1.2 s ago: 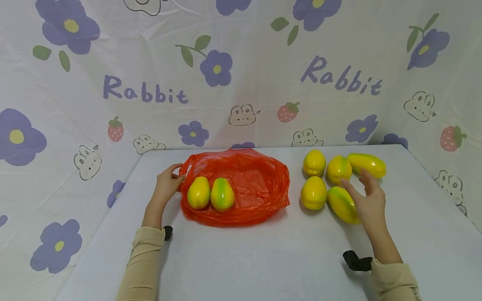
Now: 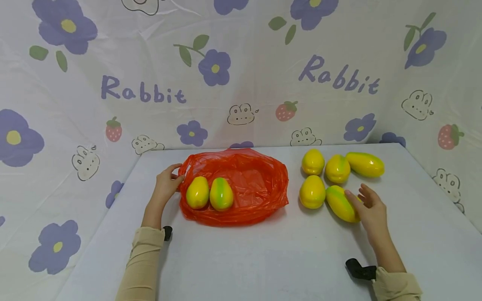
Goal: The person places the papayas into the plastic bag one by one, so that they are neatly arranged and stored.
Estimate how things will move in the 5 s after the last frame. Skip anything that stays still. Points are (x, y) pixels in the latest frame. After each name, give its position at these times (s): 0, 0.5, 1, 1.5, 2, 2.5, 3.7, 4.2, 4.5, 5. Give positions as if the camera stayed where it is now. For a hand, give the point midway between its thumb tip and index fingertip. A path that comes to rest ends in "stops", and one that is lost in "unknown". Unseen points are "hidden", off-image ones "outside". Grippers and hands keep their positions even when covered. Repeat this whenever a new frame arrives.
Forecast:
yellow papaya: (343, 204) (344, 204) (344, 204) (345, 202) (346, 194) (340, 182) (292, 166) (270, 166) (262, 169) (253, 176)
right hand: (349, 183) (342, 184) (340, 183) (342, 181) (344, 174) (338, 163) (292, 149) (272, 150) (264, 153) (255, 161)

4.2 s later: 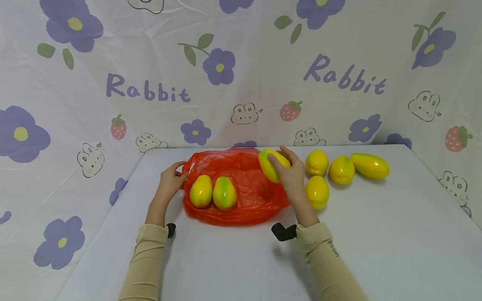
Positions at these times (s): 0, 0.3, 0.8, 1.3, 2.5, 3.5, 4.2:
yellow papaya: (274, 166) (266, 169) (256, 176) (248, 185) (245, 192) stops
right hand: (276, 150) (268, 153) (258, 160) (251, 168) (250, 174) (250, 174) (252, 171)

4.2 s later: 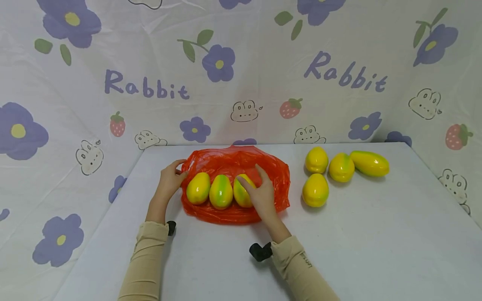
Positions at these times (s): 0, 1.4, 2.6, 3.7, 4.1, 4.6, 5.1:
right hand: (252, 169) (286, 158) (316, 164) (315, 172) (314, 174) (316, 175) (317, 170)

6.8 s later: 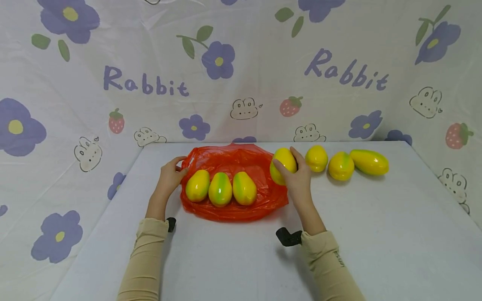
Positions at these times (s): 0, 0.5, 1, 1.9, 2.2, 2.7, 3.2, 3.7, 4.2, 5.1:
yellow papaya: (282, 166) (271, 170) (265, 175) (268, 183) stops
right hand: (284, 153) (271, 157) (266, 162) (268, 169) (268, 171) (266, 174) (267, 170) (281, 161) (297, 156) (335, 151)

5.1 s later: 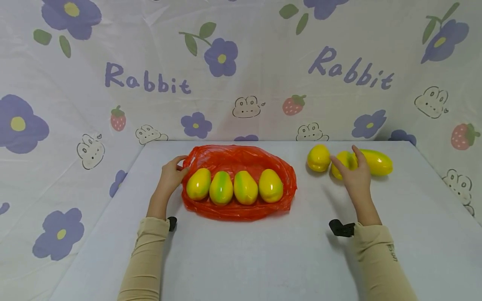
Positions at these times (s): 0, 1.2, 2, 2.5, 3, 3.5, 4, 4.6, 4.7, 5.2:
yellow papaya: (343, 165) (344, 164) (344, 162) (338, 153) (325, 149) (310, 147) (291, 147) (265, 147) (261, 148) (243, 152)
right hand: (338, 151) (341, 160) (342, 157) (336, 149) (324, 146) (309, 144) (292, 144) (269, 144) (264, 145) (248, 147)

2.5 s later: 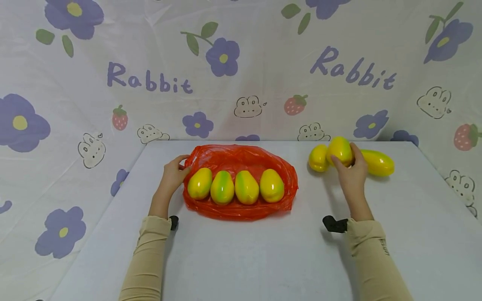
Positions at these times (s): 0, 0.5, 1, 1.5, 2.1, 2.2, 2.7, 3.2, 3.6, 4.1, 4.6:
yellow papaya: (340, 153) (327, 149) (311, 147) (292, 147) (267, 147) (262, 147) (244, 152) (230, 156) (225, 158) (219, 159) (215, 161)
right hand: (338, 149) (326, 146) (311, 144) (293, 144) (271, 144) (266, 145) (249, 147) (235, 151) (230, 152) (225, 153) (224, 154)

